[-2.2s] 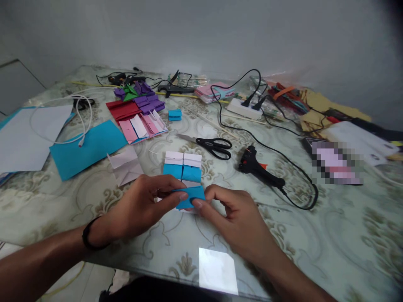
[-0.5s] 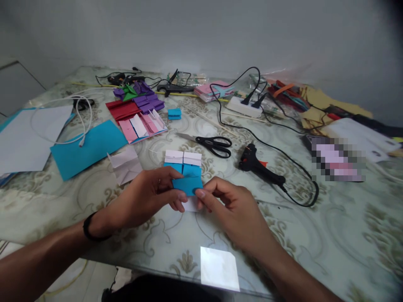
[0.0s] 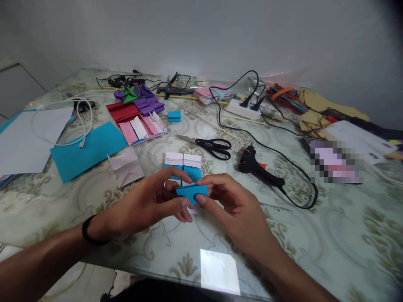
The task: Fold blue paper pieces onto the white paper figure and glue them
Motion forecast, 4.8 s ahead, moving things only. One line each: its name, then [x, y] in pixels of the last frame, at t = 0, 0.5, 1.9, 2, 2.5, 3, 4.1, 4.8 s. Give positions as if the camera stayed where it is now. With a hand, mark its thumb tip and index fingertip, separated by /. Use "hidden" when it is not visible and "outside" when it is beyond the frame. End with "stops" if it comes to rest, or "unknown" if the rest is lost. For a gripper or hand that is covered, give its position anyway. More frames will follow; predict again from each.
folded blue paper piece: [192, 194] [190, 191] [193, 182] [195, 181] [197, 191] [195, 191] [191, 193] [193, 198]
left hand: [194, 200]/[192, 185] [184, 188]/[185, 190] [185, 202]/[184, 164] [190, 212]/[191, 191] [186, 198]/[183, 201] [186, 196]/[181, 200] unknown
right hand: [197, 194]/[195, 185] [200, 198]/[191, 199] [200, 197]/[199, 195] [201, 197]/[200, 195] [198, 195]/[204, 203] [200, 193]/[209, 202] [197, 193]/[207, 194] [196, 192]/[207, 210]

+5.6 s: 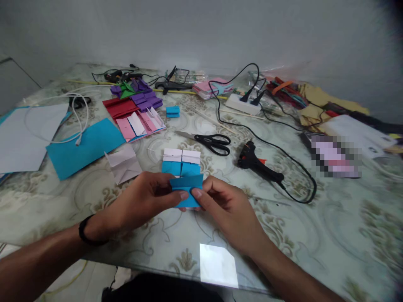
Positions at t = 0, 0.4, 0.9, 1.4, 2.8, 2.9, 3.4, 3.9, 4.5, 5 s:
folded blue paper piece: [188, 191] [191, 189] [191, 195] [193, 189] [179, 188] [182, 192] [193, 182] [193, 185] [188, 190] [189, 193]
left hand: [189, 195]/[189, 202] [189, 190]/[188, 210] [189, 199]/[185, 213] [185, 193]/[182, 211] [179, 182]/[171, 168] [180, 185]/[172, 167] [188, 208]/[189, 190] [185, 197]/[186, 198] [184, 195]/[184, 169] [185, 195]/[188, 184]
right hand: [191, 189]/[201, 204] [194, 188]/[203, 205] [190, 195]/[198, 208] [190, 193]/[199, 203] [186, 209]/[184, 204] [184, 215]/[182, 204] [192, 204]/[194, 203] [195, 194]/[198, 200] [192, 191]/[201, 194] [190, 192]/[195, 198]

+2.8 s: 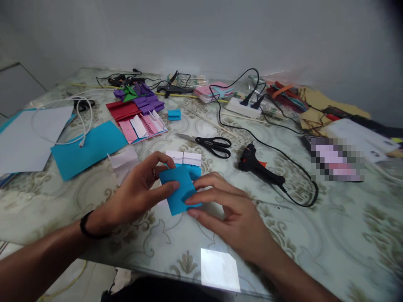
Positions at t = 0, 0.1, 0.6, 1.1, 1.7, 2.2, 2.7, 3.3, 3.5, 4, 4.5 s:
folded blue paper piece: [180, 190] [183, 193] [194, 184] [193, 186] [189, 191] [190, 195] [189, 202] [190, 204] [190, 205] [188, 210] [184, 196]
left hand: [181, 183]/[173, 169] [181, 186]/[173, 169] [189, 208]/[190, 191] [186, 198]/[187, 199] [185, 197]/[185, 171] [186, 196]/[189, 185] [187, 199]/[188, 203] [192, 203]/[191, 208] [191, 202]/[189, 211] [190, 201]/[185, 216] [187, 190]/[177, 206]
right hand: [187, 210]/[185, 205] [185, 216]/[183, 205] [193, 205]/[195, 204] [196, 195]/[198, 201] [193, 192]/[202, 196] [191, 194]/[196, 199] [190, 196]/[197, 204] [191, 195]/[195, 207] [191, 195]/[195, 207] [191, 194]/[196, 209] [186, 193]/[196, 213]

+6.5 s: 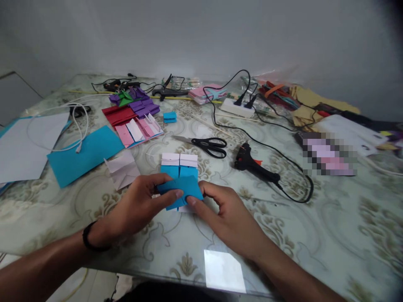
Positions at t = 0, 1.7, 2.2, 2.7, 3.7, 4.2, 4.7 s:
folded blue paper piece: [180, 192] [183, 200] [182, 195] [180, 196] [180, 200] [184, 204] [191, 208]
left hand: [183, 192]/[176, 199] [185, 197]/[181, 206] unknown

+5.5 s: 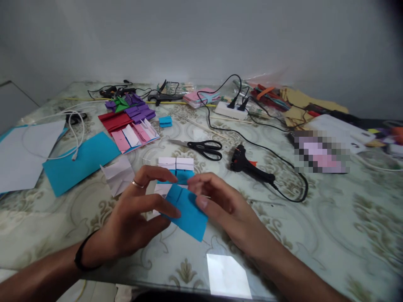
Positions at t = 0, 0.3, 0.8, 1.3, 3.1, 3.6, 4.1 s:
folded blue paper piece: [187, 211] [184, 201] [185, 212] [183, 221] [180, 209] [178, 207] [185, 214]
left hand: [167, 208]/[176, 218] [169, 197]/[177, 176] [181, 210]/[180, 217] [181, 221]/[184, 225] [185, 215]/[186, 220] [183, 212]/[182, 218] [184, 217]/[192, 217]
right hand: [193, 197]/[189, 188] [191, 196]/[197, 203] [189, 205]/[193, 213] [191, 222]/[189, 222] [193, 222]/[195, 224] [207, 208]/[209, 209] [195, 213]/[193, 220]

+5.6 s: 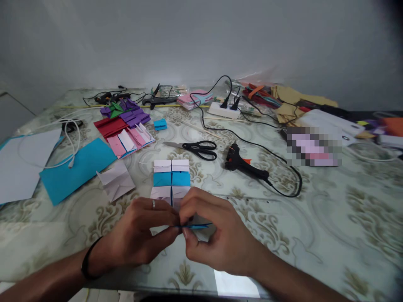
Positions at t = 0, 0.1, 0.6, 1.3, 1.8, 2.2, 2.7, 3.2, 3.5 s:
folded blue paper piece: [188, 226] [188, 226] [182, 219] [180, 221] [176, 216] [184, 222] stops
left hand: [179, 225]/[184, 235] [179, 226]/[185, 232] [180, 222]/[185, 224] [180, 226]/[182, 230] [178, 218]/[183, 221] [179, 219]/[180, 229] [178, 222]/[186, 221] [178, 222]/[185, 228] [176, 226]/[189, 228]
right hand: [188, 229]/[186, 230] [189, 228]/[187, 229] [189, 221]/[190, 221] [192, 223]/[192, 224] [193, 218]/[192, 219] [189, 225]/[184, 228] [193, 222]/[190, 219] [189, 223]/[188, 227] [194, 226]/[193, 228]

